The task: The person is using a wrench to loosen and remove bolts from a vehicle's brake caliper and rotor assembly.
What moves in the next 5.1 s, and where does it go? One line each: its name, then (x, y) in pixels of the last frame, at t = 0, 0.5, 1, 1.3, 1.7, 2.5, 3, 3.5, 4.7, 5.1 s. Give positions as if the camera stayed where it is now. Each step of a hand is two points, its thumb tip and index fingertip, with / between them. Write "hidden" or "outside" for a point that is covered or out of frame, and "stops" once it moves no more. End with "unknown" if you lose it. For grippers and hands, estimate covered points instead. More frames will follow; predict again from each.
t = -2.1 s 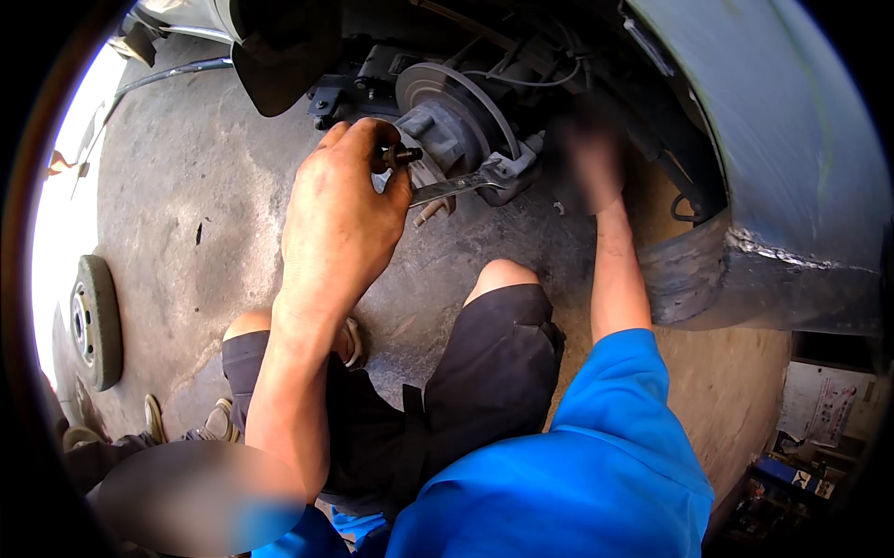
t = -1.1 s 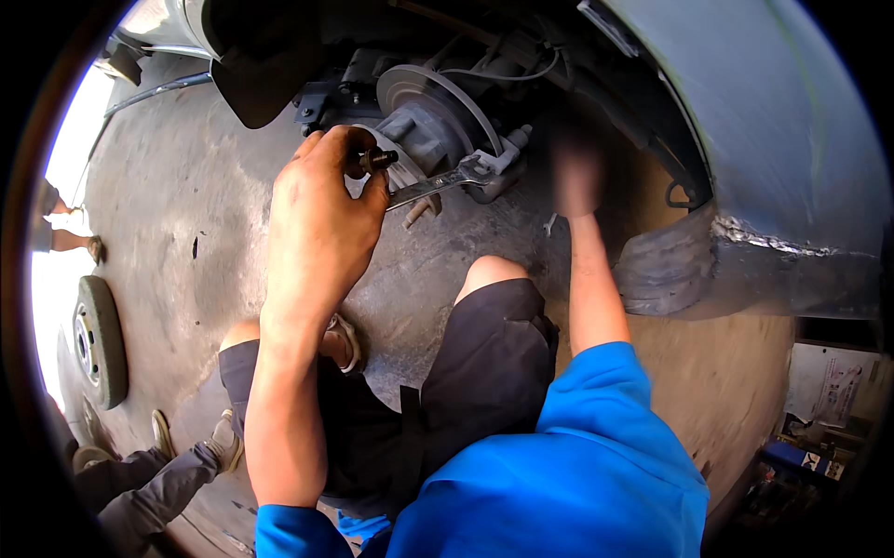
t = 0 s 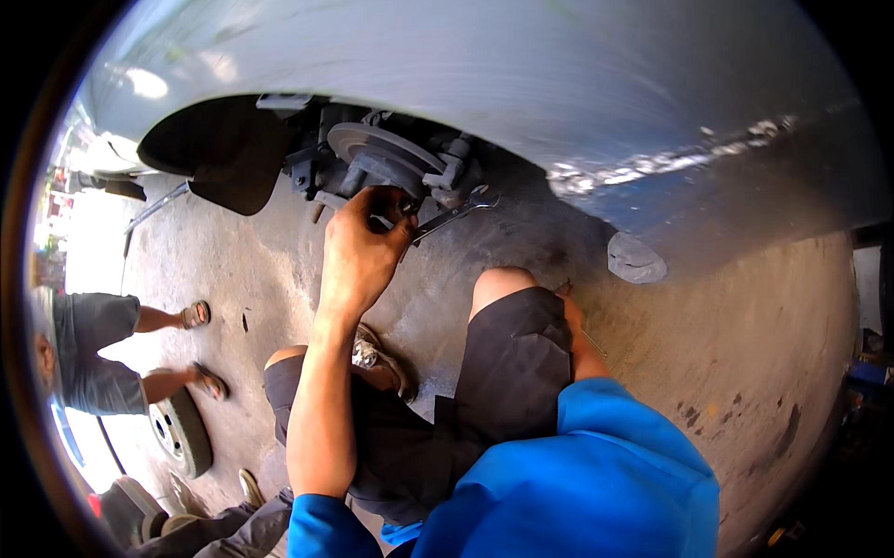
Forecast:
large silver combination wrench: (450, 216) (547, 264) (631, 354) (673, 376) (675, 385) hidden hidden hidden (663, 351) (666, 351)
dark caliper bolt: (407, 208) (521, 263) (613, 333) (604, 317) (614, 304) hidden hidden (631, 303) (181, 264) hidden
small metal wrench: hidden (585, 322) (609, 379) (648, 393) (684, 406) hidden hidden hidden hidden hidden
left hand: (409, 219)/(398, 201) (529, 272)/(524, 262) (614, 337)/(605, 329) (608, 322)/(598, 315) (615, 308)/(609, 299) (628, 308)/(633, 293) (628, 315)/(630, 301) (627, 305)/(631, 294) (179, 249)/(184, 251) (258, 155)/(264, 161)
right hand: (546, 302)/(552, 306) (579, 314)/(580, 314) (648, 343)/(634, 344) (678, 366)/(679, 370) (679, 366)/(688, 376) unknown

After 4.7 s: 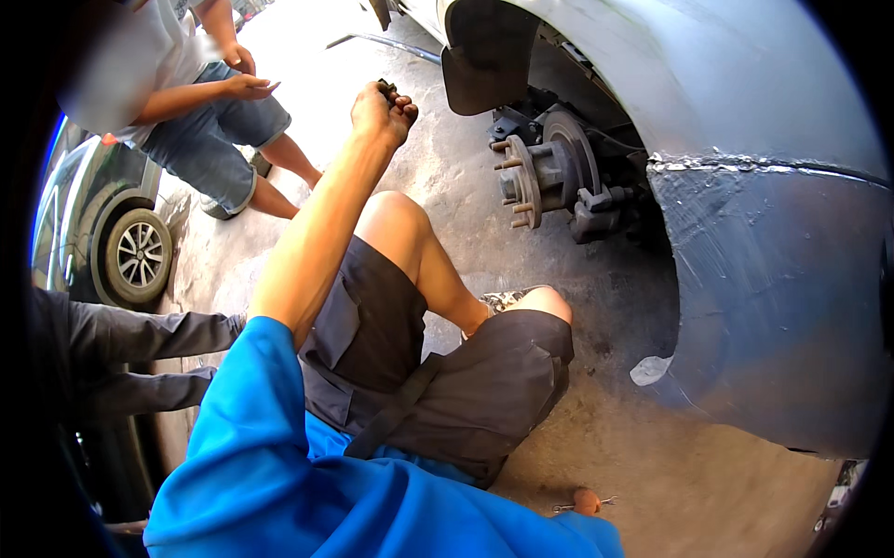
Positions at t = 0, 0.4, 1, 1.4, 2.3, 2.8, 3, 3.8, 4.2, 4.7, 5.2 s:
large silver combination wrench: (587, 505) (589, 505) (588, 509) (574, 490) (573, 489) (579, 487) (579, 481) (553, 471) (532, 531) (620, 445) (607, 401)
left hand: (395, 84)/(396, 88) (489, 88)/(489, 95) (491, 87)/(494, 97) (532, 121)/(516, 114) (521, 117)/(511, 115) (527, 117)/(516, 109) (523, 114)/(515, 103) (525, 102)/(513, 87) (531, 138)/(519, 118) (525, 149)/(515, 128) (532, 156)/(527, 138)
right hand: (585, 496)/(593, 500) (579, 494)/(582, 500) (584, 497)/(585, 505) (568, 482)/(583, 491) (562, 480)/(584, 487) (563, 479)/(586, 489) (564, 480)/(584, 493) (535, 472)/(539, 478) (532, 529)/(532, 531) (608, 447)/(605, 448) (589, 405)/(587, 405)

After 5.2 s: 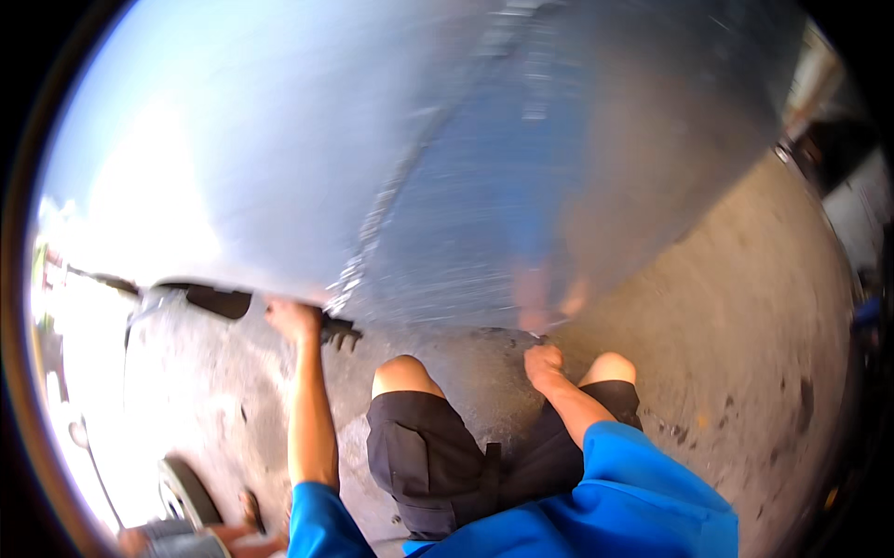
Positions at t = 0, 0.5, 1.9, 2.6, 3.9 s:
large silver combination wrench: (541, 346) hidden hidden (508, 383) (495, 379)
brake rotor, hub and caliper assembly: (337, 329) (331, 301) (332, 296) (321, 295) (318, 290)
left hand: (299, 301)/(283, 294) (298, 285)/(284, 286) (270, 296)/(263, 297) stops
right hand: (536, 365)/(536, 365) (536, 364)/(539, 364) (503, 388)/(505, 385) (507, 391)/(509, 389) (495, 389)/(494, 388)

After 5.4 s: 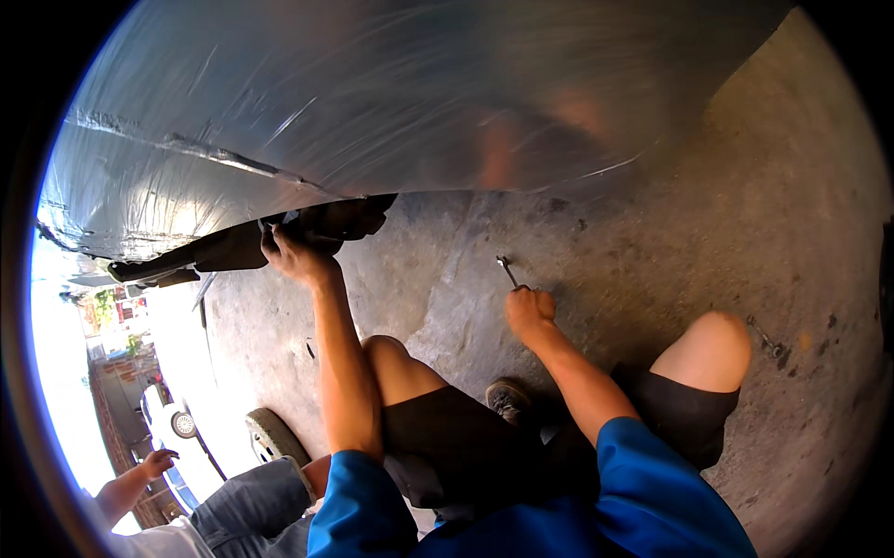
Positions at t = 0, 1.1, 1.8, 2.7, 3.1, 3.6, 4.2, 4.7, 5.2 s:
large silver combination wrench: (517, 285) (537, 234) hidden (648, 158) (655, 159) (654, 160) (656, 161) (658, 161) (645, 173)
dark caliper bolt: hidden (434, 209) (496, 266) (534, 288) stops
left hand: (274, 228)/(277, 217) (435, 211)/(438, 196) (490, 274)/(494, 260) (530, 292)/(531, 283) stops
right hand: (518, 304)/(519, 307) (547, 239)/(554, 238) (619, 132)/(622, 132) (670, 158)/(673, 160) (677, 158)/(681, 162) (675, 159)/(677, 159) (680, 158)/(679, 162) (682, 160)/(679, 163) (667, 172)/(669, 174)

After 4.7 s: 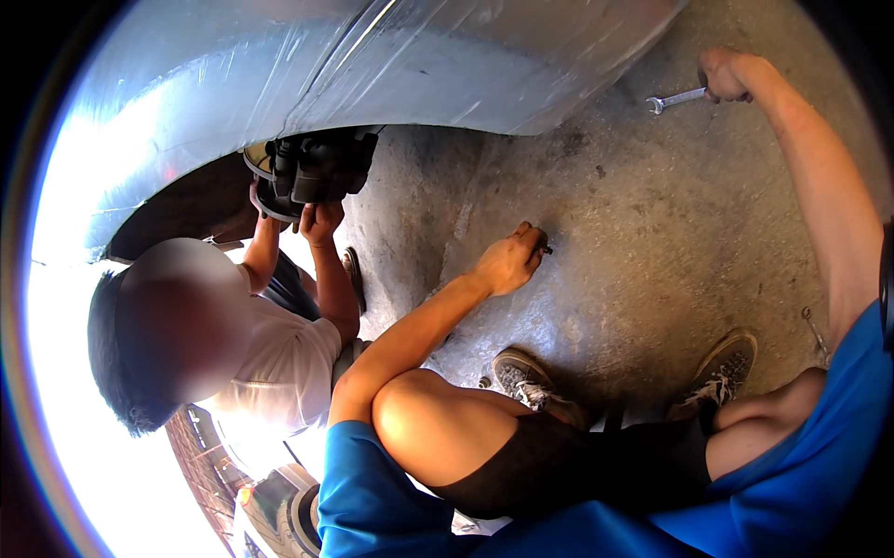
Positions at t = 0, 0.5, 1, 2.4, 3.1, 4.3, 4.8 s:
large silver combination wrench: (690, 95) (675, 110) (671, 116) (359, 100) (387, 118) (369, 108) (388, 101)
dark caliper bolt: (545, 248) (544, 249) (541, 249) (532, 254) (525, 255) (534, 254) (526, 254)
right hand: (719, 93)/(717, 98) (701, 108)/(705, 111) (690, 114)/(694, 116) (375, 111)/(372, 100) (402, 121)/(397, 113) (367, 112)/(372, 110) (393, 102)/(407, 89)

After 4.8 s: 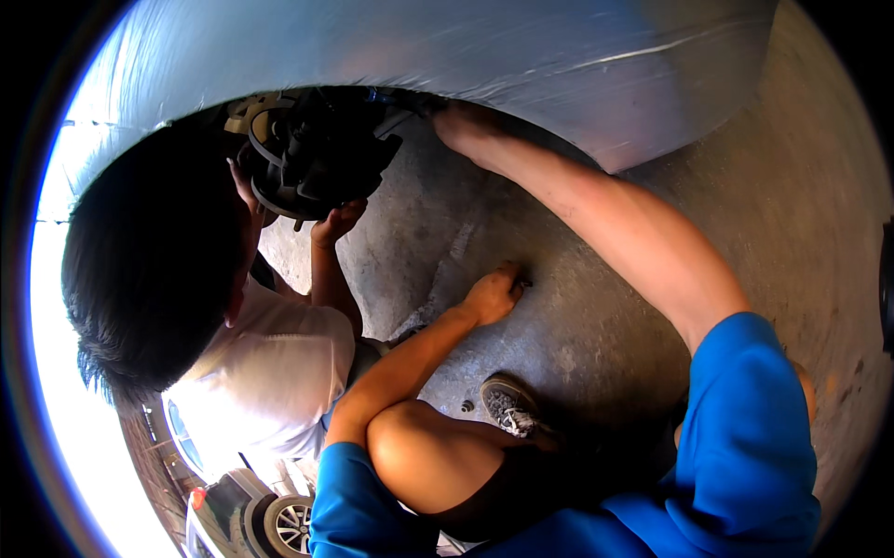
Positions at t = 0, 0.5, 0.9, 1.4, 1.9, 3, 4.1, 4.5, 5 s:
large silver combination wrench: (416, 106) (476, 139) (661, 149) (672, 133) (667, 133) hidden (682, 135) stops
dark caliper bolt: (525, 282) (511, 279) (525, 263) hidden hidden hidden hidden hidden hidden
left hand: (518, 288)/(515, 275) (508, 281)/(508, 269) (518, 266)/(514, 259) (540, 248)/(538, 242) (541, 238)/(540, 224) (611, 232)/(609, 233) (515, 205)/(506, 209) (504, 204)/(491, 207) (489, 235)/(474, 238)
right hand: (424, 109)/(437, 98) (492, 149)/(495, 137) (687, 160)/(675, 153) (684, 137)/(687, 132) (696, 133)/(696, 127) (704, 139)/(707, 138) (699, 139)/(699, 133) stops

